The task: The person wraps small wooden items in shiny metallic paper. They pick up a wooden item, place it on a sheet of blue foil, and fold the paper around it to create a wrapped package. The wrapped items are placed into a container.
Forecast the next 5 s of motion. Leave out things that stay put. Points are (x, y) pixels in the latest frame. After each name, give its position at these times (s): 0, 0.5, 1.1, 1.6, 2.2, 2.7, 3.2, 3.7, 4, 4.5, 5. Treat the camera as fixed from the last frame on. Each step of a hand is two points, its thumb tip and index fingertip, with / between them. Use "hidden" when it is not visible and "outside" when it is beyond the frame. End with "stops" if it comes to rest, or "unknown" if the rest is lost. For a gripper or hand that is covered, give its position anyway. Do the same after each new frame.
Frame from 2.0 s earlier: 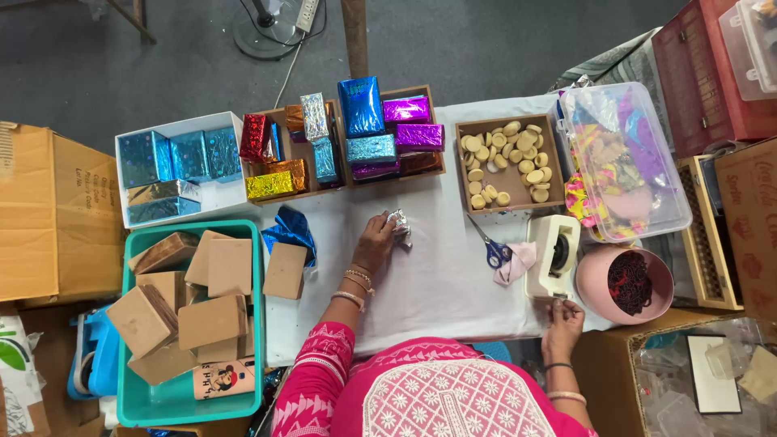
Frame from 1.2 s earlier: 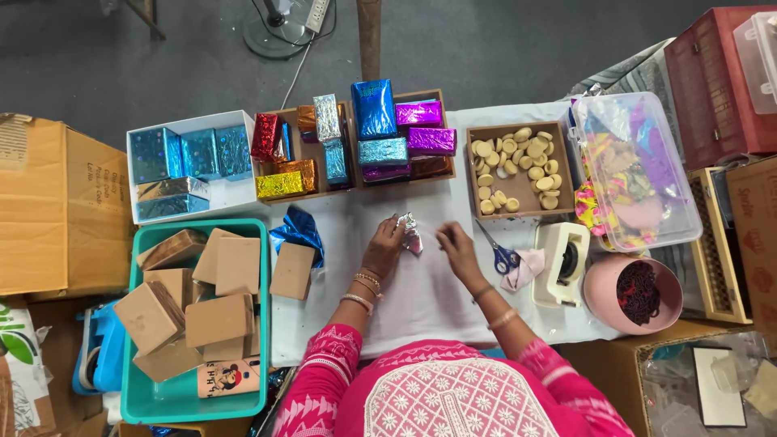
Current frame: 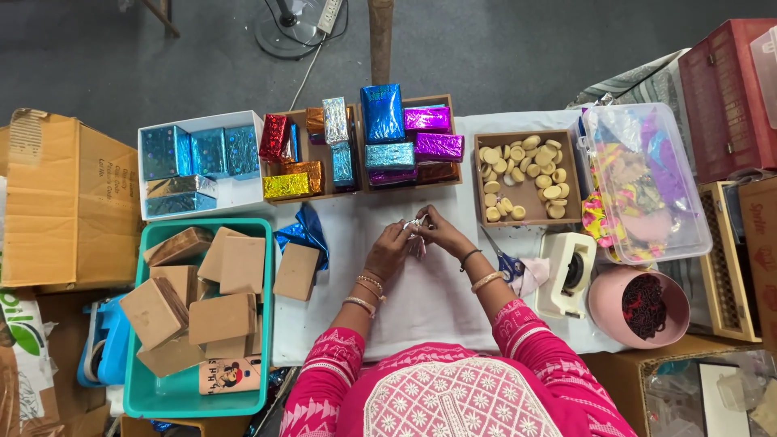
small block wrapped in silver foil: (415, 233) (411, 227) (413, 222) (412, 224) (411, 225) (410, 228) (408, 230) (404, 227) (404, 224) (403, 222) (410, 222)
left hand: (414, 241)/(413, 226) (397, 231)/(383, 209) (407, 236)/(401, 214) (409, 229)/(408, 214) (413, 234)/(408, 213) (411, 233)/(407, 209) (408, 232)/(407, 210) (410, 232)/(407, 210) (410, 231)/(407, 213) (412, 225)/(406, 211) (413, 222)/(409, 216)
right hand: (412, 227)/(418, 220) (434, 239)/(442, 230) (415, 228)/(419, 209) (418, 229)/(418, 211) (425, 229)/(421, 216) (424, 229)/(419, 222) (419, 229)/(417, 218) (411, 225)/(407, 215) (405, 227)/(402, 216) (404, 215)/(408, 213) (418, 230)/(431, 212)

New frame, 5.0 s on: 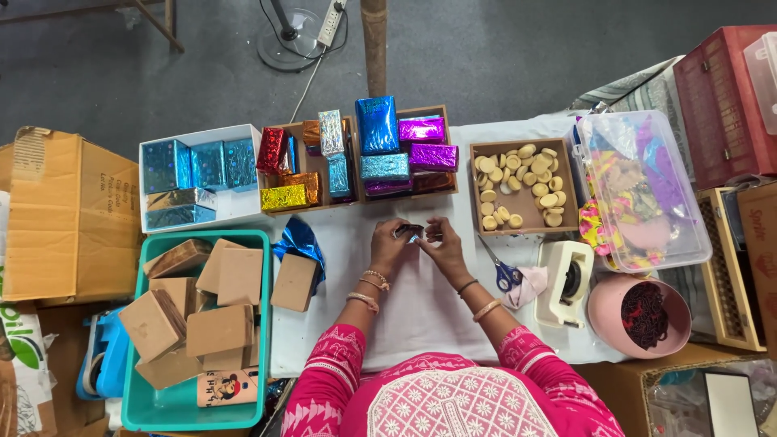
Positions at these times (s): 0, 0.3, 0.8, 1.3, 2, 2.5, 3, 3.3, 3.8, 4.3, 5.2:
left hand: (411, 231)/(408, 225) (412, 229)/(408, 222) (405, 223)/(403, 213) (403, 235)/(396, 234) (407, 246)/(410, 231) (402, 248)/(411, 231) (404, 250)/(411, 236) (403, 250)/(411, 235) (406, 251)/(411, 237) (407, 243)/(411, 232) (410, 242)/(410, 235)
right hand: (417, 239)/(429, 222) (417, 230)/(424, 217) (411, 233)/(416, 223) (412, 234)/(413, 219) (416, 232)/(416, 218) (413, 228)/(412, 223) (412, 230)/(410, 224) (415, 234)/(413, 231) (419, 238)/(417, 227) stops

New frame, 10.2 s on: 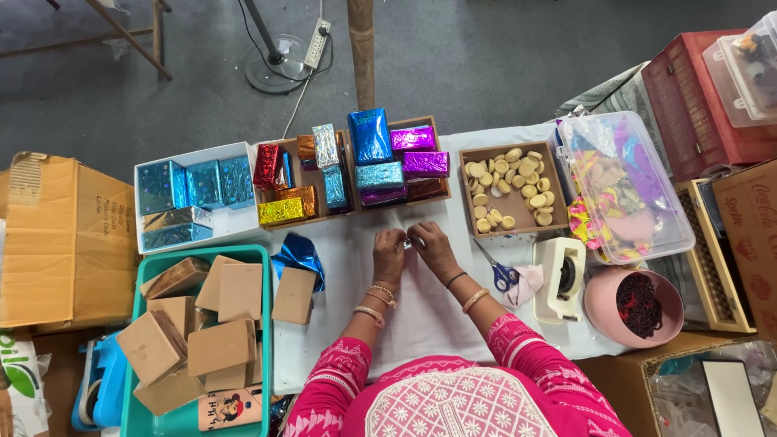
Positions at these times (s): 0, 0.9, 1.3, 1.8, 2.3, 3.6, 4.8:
left hand: (402, 240)/(403, 234) (405, 241)/(405, 235) (406, 250)/(406, 242) (406, 262)/(409, 238) (402, 262)/(408, 239) (396, 262)/(404, 241) (397, 258)/(406, 238)
right hand: (411, 238)/(411, 232) (411, 238)/(413, 234) (419, 246)/(411, 237) (421, 257)/(412, 240) (456, 276)/(452, 263) (572, 310)/(574, 308) (572, 319)/(584, 321)

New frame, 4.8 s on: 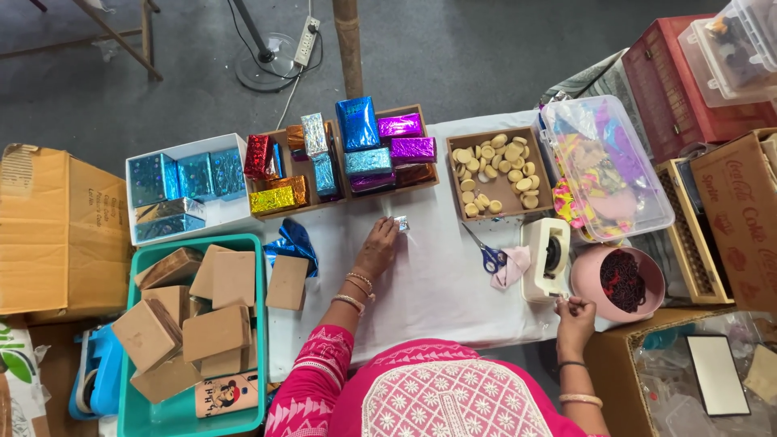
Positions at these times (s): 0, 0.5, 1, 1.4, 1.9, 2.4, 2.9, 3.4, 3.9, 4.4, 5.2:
small block wrapped in silver foil: (399, 225) (399, 222) (400, 221) (401, 222) (395, 222) (399, 221) (403, 224) (397, 227) (397, 242) (315, 216) (277, 202)
left hand: (388, 241)/(397, 221) (390, 238)/(397, 220) (392, 238)/(396, 220) (389, 244)/(397, 220) (391, 244)/(395, 223) (390, 245)/(396, 225) (391, 243)/(395, 227) (390, 241)/(391, 220) (396, 253)/(395, 231) (326, 226)/(311, 207) (290, 214)/(265, 187)
right hand: (561, 297)/(572, 299) (557, 297)/(561, 298) (555, 299)/(556, 298) (457, 283)/(458, 280) (397, 220)/(401, 220) (397, 221)/(402, 215) (399, 229)/(407, 215) (425, 238)/(429, 227) (432, 261)/(432, 242) stops

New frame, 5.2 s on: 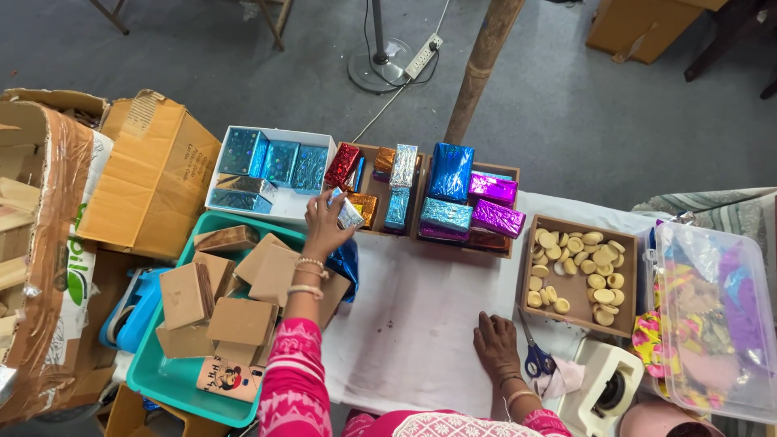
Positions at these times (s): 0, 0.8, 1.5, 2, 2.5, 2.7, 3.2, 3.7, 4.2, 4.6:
small block wrapped in silver foil: (345, 210) (329, 197) (373, 195) (370, 201) (371, 197) (378, 200) (380, 197) (386, 171) (499, 186) (497, 196)
left hand: (352, 225)/(339, 192) (339, 211)/(312, 184) (358, 208)/(373, 176) (357, 206)/(368, 186) (358, 195)/(364, 174) (365, 196)/(373, 182) (371, 196)/(374, 191) (379, 185)/(374, 162) (511, 201)/(499, 170) (483, 228)/(473, 228)

